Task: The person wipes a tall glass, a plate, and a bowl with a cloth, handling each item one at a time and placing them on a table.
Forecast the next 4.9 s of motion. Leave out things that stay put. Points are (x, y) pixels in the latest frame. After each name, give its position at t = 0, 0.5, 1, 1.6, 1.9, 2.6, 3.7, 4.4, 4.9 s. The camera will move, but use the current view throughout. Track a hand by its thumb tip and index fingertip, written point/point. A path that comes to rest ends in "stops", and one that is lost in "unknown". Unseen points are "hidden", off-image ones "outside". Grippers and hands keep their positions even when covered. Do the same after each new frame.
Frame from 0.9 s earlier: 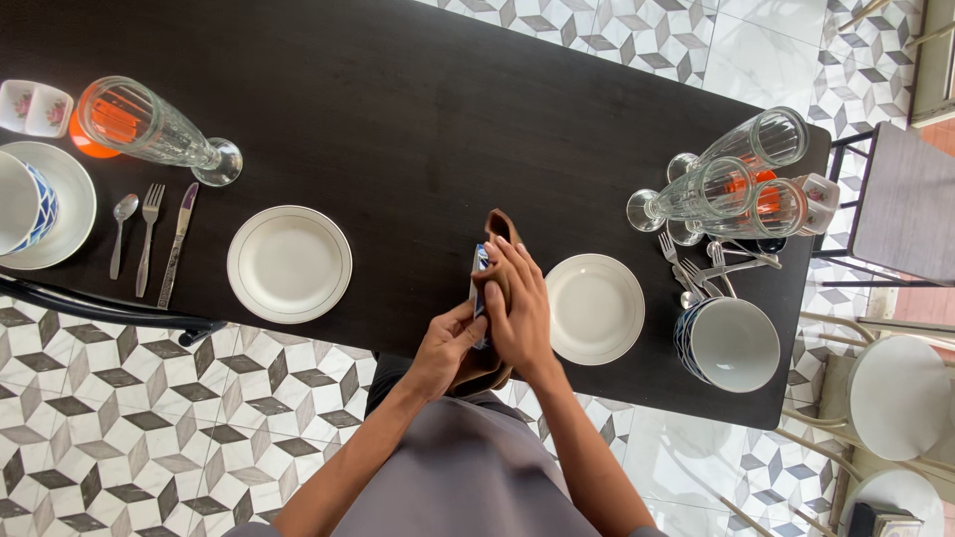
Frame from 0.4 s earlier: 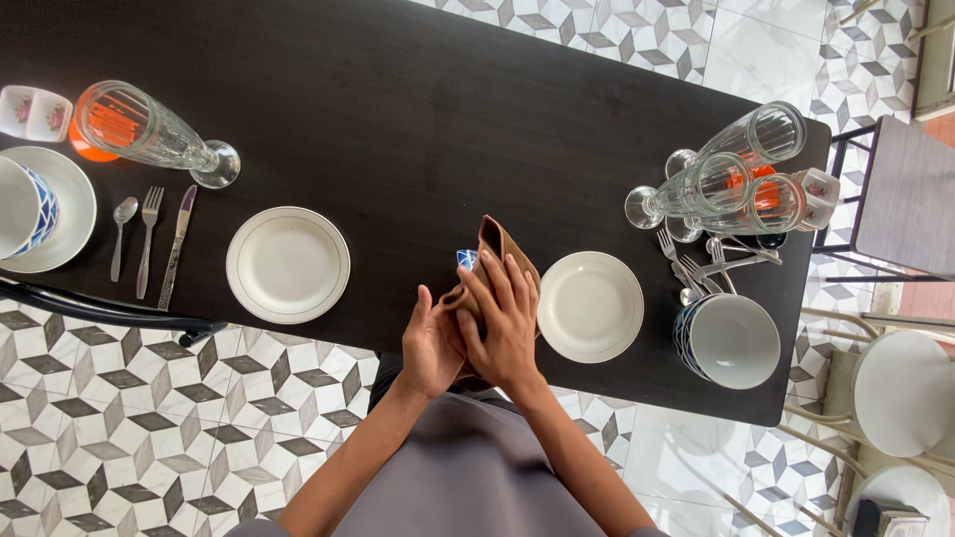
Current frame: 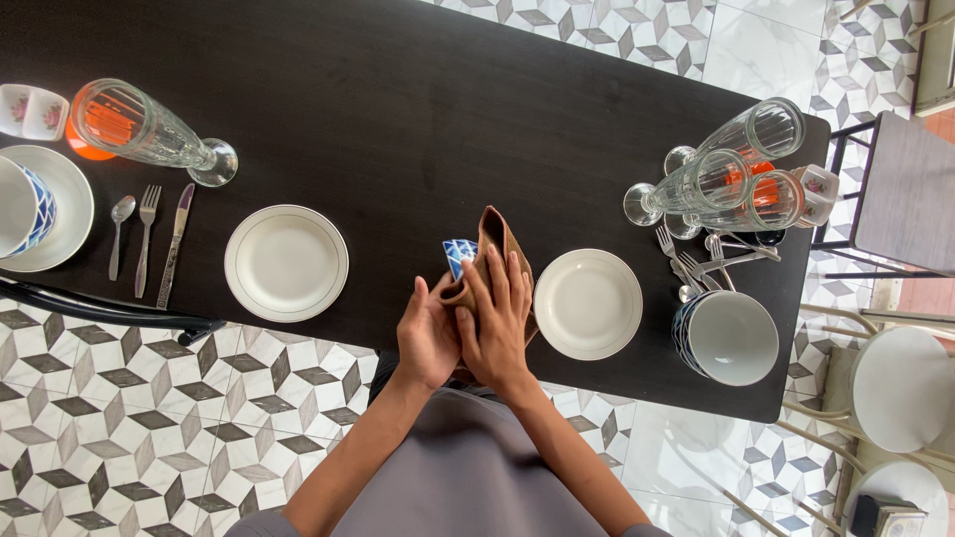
blue and white patterned bowl: (466, 277) (472, 283) (487, 323) (491, 317) (488, 283) (470, 271) (424, 288) (412, 286) (384, 289)
brown cloth: (494, 286) (490, 304) (506, 326) (512, 331) (504, 347) (493, 325) (502, 308) (419, 303) (387, 316)
left hand: (415, 280)/(472, 265) (444, 277)/(460, 275) (470, 318)/(489, 317) (464, 328)/(486, 317) (440, 296)/(461, 283) (446, 277)/(452, 270) (392, 294)/(403, 272) (386, 284)/(401, 261) (352, 265)/(378, 257)
right hand: (464, 306)/(467, 262) (482, 310)/(481, 270) (517, 267)/(490, 255) (517, 269)/(492, 262) (551, 275)/(526, 263) (463, 338)/(464, 324) (502, 325)/(480, 300) (401, 305)/(412, 264) (381, 346)/(358, 316)

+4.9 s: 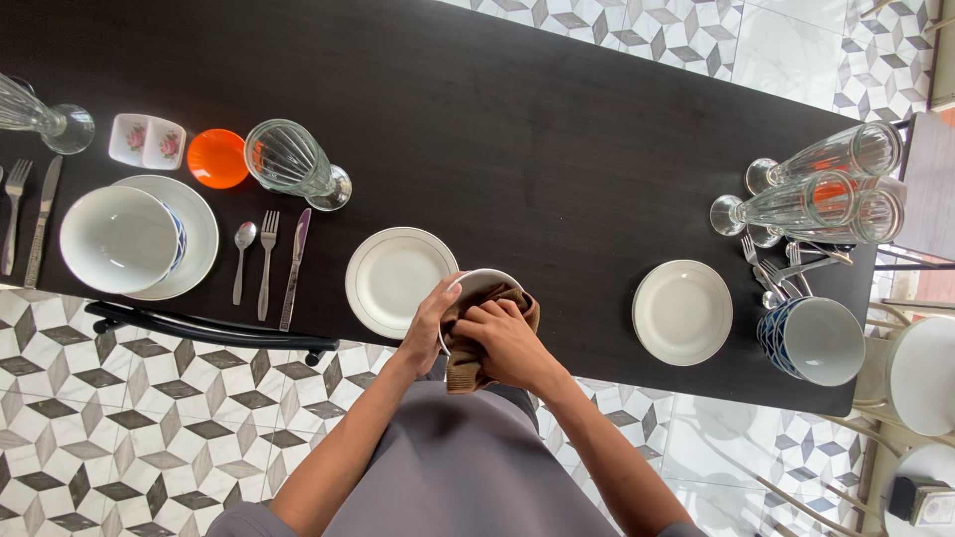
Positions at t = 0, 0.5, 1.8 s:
brown cloth: (485, 334) (484, 331) (456, 331)
right hand: (481, 364)/(456, 335) (473, 349)/(445, 322) (450, 329)/(447, 294)

